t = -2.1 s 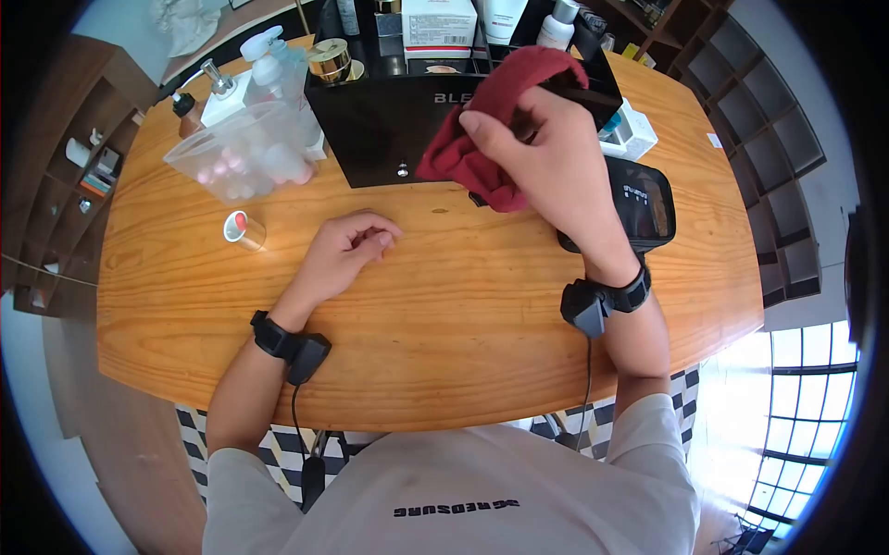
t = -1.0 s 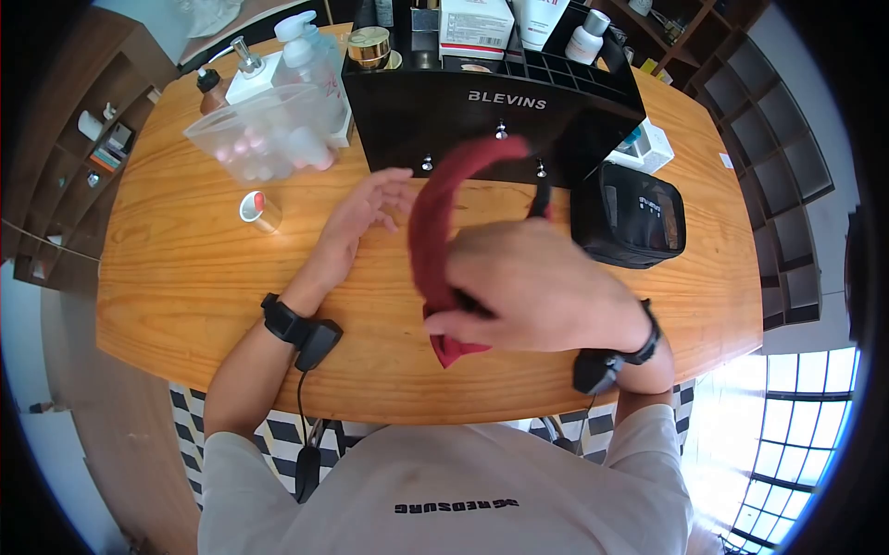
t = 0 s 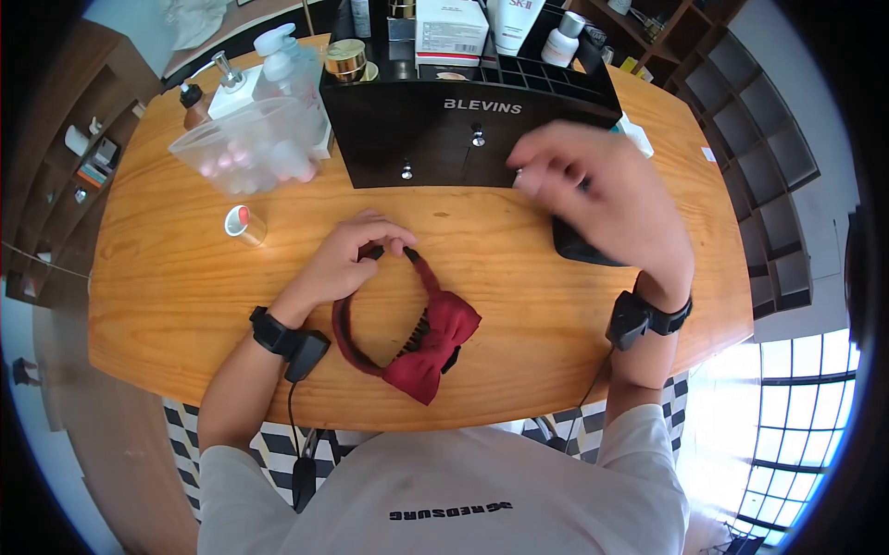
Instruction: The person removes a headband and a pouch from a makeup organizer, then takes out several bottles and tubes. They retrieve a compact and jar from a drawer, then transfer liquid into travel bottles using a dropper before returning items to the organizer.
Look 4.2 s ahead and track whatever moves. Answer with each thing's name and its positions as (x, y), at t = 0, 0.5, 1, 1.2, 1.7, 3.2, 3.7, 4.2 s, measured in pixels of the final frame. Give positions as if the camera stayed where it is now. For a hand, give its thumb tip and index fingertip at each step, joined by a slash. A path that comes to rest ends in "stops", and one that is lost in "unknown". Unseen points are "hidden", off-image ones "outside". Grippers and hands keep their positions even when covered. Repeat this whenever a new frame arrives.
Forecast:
red bow headband: (421, 337) (421, 337) (427, 344) (491, 303) (691, 180) (664, 226) stops
black mesh zip pouch: (581, 241) (581, 241) (581, 241) (581, 241) (581, 241) (602, 244) (443, 273) (409, 305)
left hand: (365, 265)/(409, 246) (397, 255)/(416, 247) (399, 221)/(406, 231) (382, 209)/(400, 223) (399, 231)/(406, 239) (403, 237)/(404, 240) (376, 208)/(403, 197) (370, 248)/(384, 250)
right hand: (528, 177)/(530, 163) (611, 168)/(615, 165) (443, 286)/(434, 255) (508, 232)/(487, 197) (721, 183)/(715, 183) (626, 228)/(624, 208) (487, 247)/(482, 224) (480, 225)/(464, 223)

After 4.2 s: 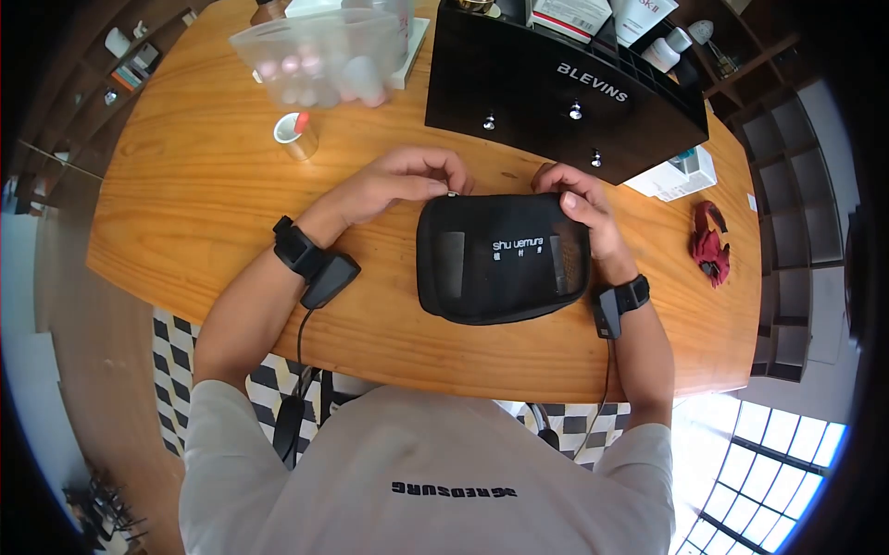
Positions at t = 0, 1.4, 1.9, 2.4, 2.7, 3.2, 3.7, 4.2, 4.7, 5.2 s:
black mesh zip pouch: (503, 257) (563, 210) (559, 215) (516, 224) (527, 219) (538, 219) (545, 246) (529, 240) (547, 250) (490, 240)
left hand: (445, 188)/(456, 195) (461, 206)/(485, 189) (462, 210)/(476, 205) (435, 178)/(424, 175) (450, 203)/(421, 171) (481, 257)/(489, 244) (483, 289)/(493, 283) (438, 159)/(461, 120) (417, 208)/(466, 159) (430, 167)/(428, 169)
right hand: (562, 197)/(540, 191) (491, 252)/(481, 238) (474, 238)/(482, 227) (538, 276)/(548, 267) (561, 265)/(573, 256) (586, 247)/(573, 219) (580, 181)/(572, 171) (591, 252)/(555, 222) (635, 145)/(654, 184) (525, 235)/(517, 209)

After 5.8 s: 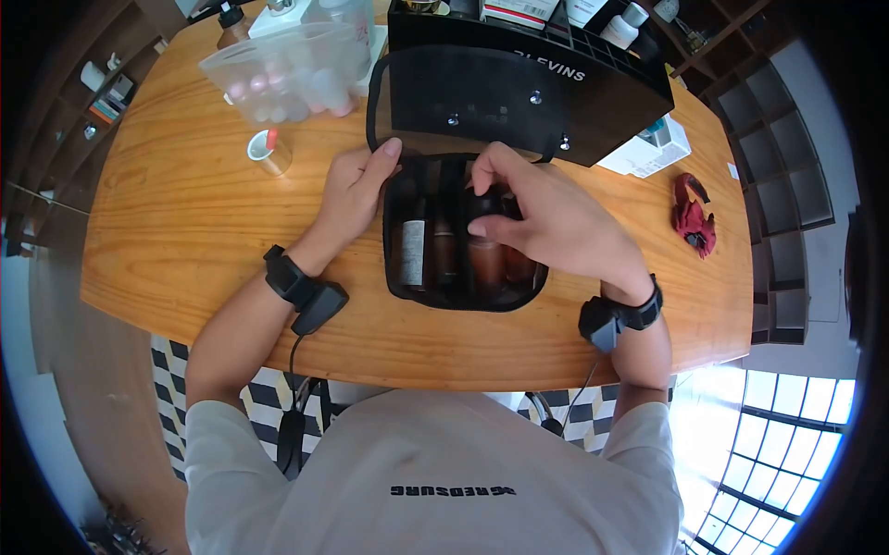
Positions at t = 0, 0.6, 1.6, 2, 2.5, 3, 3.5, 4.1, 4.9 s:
black mesh zip pouch: (461, 229) (468, 227) (441, 211) (442, 211) (453, 216) (448, 218) (453, 211) (457, 217) (448, 237)
large amber bottle with black cap: (485, 247) (584, 184) (539, 214) (532, 266) (544, 272) stops
small amber bottle with white label: (518, 261) (612, 221) (551, 244) (557, 280) (579, 283) stops
slim black bottle: hidden (460, 228) (460, 228) (460, 228) (460, 228) (491, 238) (481, 184) (579, 223) hidden
left hand: (392, 141)/(393, 179) (393, 142)/(397, 178) (367, 121)/(391, 157) (369, 122)/(402, 153) (397, 125)/(429, 132) (412, 160)/(425, 134) (406, 152)/(425, 135) (401, 147)/(434, 145) (377, 119)/(434, 122)
right hand: (481, 230)/(484, 186) (592, 178)/(628, 146) (538, 239)/(545, 199) (560, 279)/(547, 253) (542, 257)/(542, 214) (466, 233)/(467, 219) (516, 232)/(503, 185) (609, 270)/(594, 233) (395, 210)/(395, 187)

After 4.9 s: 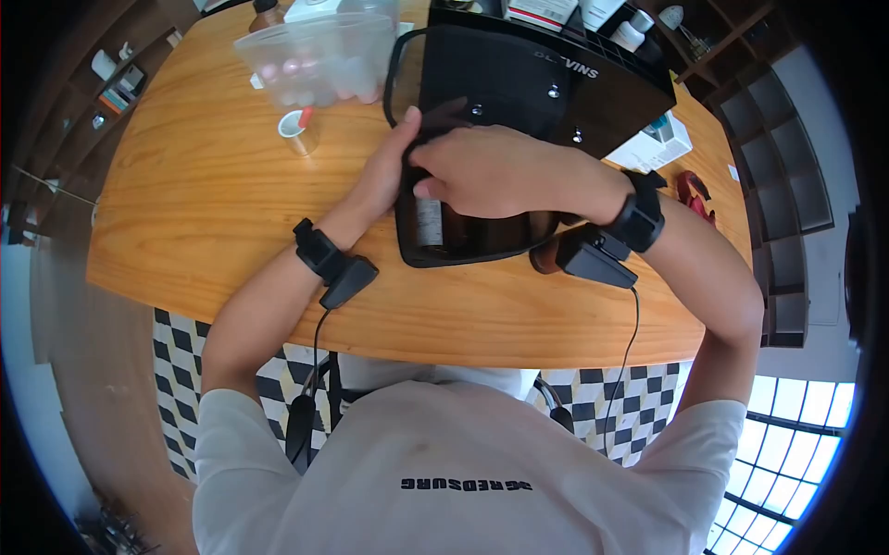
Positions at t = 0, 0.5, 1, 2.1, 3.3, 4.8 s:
black mesh zip pouch: (472, 215) (469, 214) (472, 217) (463, 204) (475, 196) (469, 202)
small amber bottle with white label: (429, 221) (428, 230) (438, 239) (435, 215) (668, 154) hidden
wide brown bottle with black cap: (457, 230) hidden hidden (461, 220) (678, 187) hidden
left hand: (412, 101)/(460, 109) (415, 101)/(453, 99) (412, 104)/(452, 125) (412, 102)/(442, 100) (415, 102)/(453, 107) (419, 111)/(454, 122)
right hand: (427, 184)/(425, 166) (426, 211)/(454, 200) (435, 211)/(464, 202) (442, 245)/(430, 204) (688, 179)/(700, 131) (477, 206)/(456, 197)

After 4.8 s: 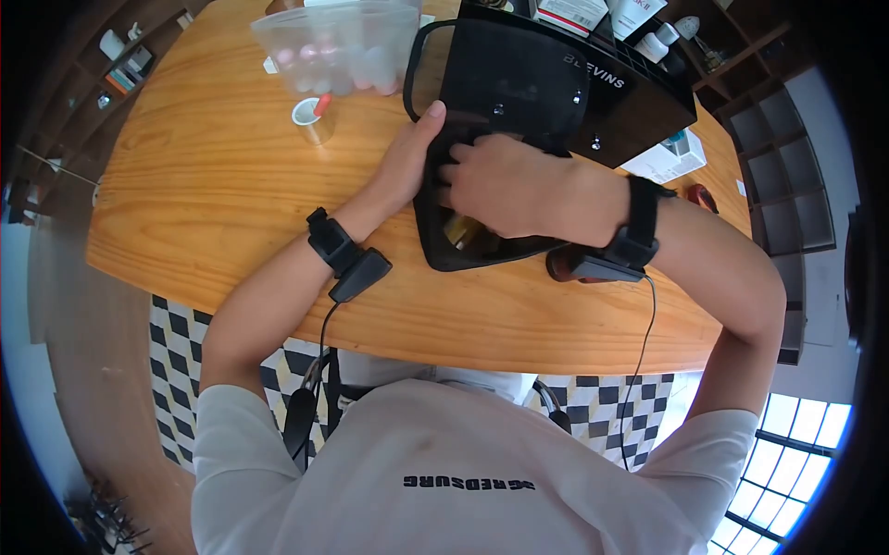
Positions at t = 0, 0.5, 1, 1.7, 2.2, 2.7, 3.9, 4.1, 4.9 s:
black mesh zip pouch: (483, 201) (476, 171) (483, 175) (568, 127) (710, 196) (674, 207) (715, 203) stops
small yellow bottle: (463, 226) (608, 188) (572, 216) stops
white bottle with silver cap: (656, 43) (656, 43) (656, 43) (656, 43) (656, 43) (656, 43) (697, 38) (695, 53) (666, 41)
left hand: (439, 105)/(472, 119) (353, 82)/(420, 73) (425, 126)/(460, 112) (332, 83)/(414, 66) (519, 184)/(540, 147) (549, 233)/(593, 179) (531, 210)/(576, 177) (534, 209)/(576, 185) (541, 206)/(576, 189)
right hand: (492, 206)/(470, 196) (629, 200)/(623, 157) (605, 224)/(585, 200) (628, 79)/(620, 84) (748, 194)/(737, 182) (713, 207)/(705, 214) outside (654, 5)/outside outside

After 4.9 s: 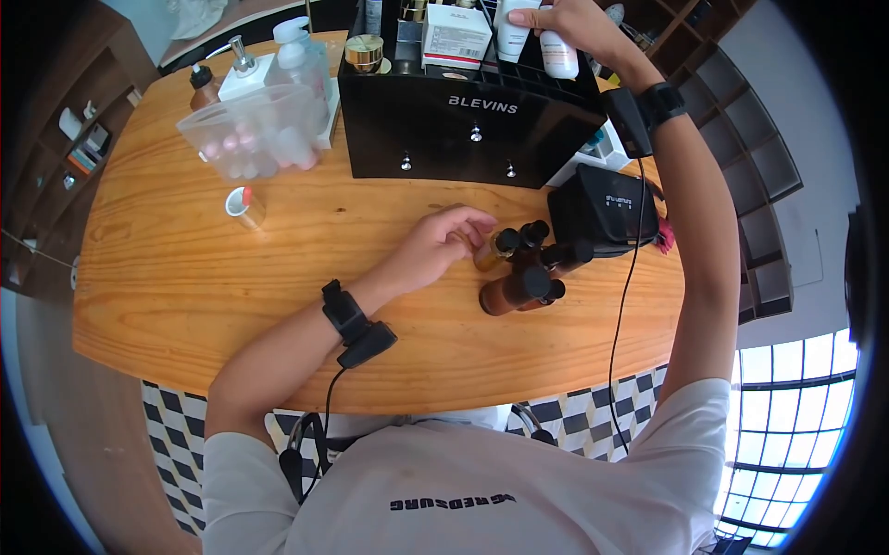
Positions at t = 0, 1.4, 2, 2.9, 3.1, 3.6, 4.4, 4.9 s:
white bottle with silver cap: (558, 51) (564, 207) (561, 225) stops
white SK-II tube: (515, 28) (455, 279) (463, 274) (466, 279) (467, 280) (486, 301) stops
white squeeze tube: (500, 17) (426, 271) (423, 272) (434, 263) (437, 261) (466, 276) stops
left hand: (464, 250)/(495, 225) (455, 318)/(462, 265) (444, 315)/(455, 263) (438, 300)/(465, 246) (443, 306)/(454, 264) (456, 304)/(467, 262) (385, 175)/(401, 153) (378, 63)/(383, 46)
right hand: (512, 15)/(523, 9) (555, 199)/(571, 183) (576, 201)/(574, 192) (627, 178)/(618, 184) (631, 175)/(621, 180) (625, 175)/(616, 182) (631, 176)/(623, 182) (613, 179)/(611, 186)

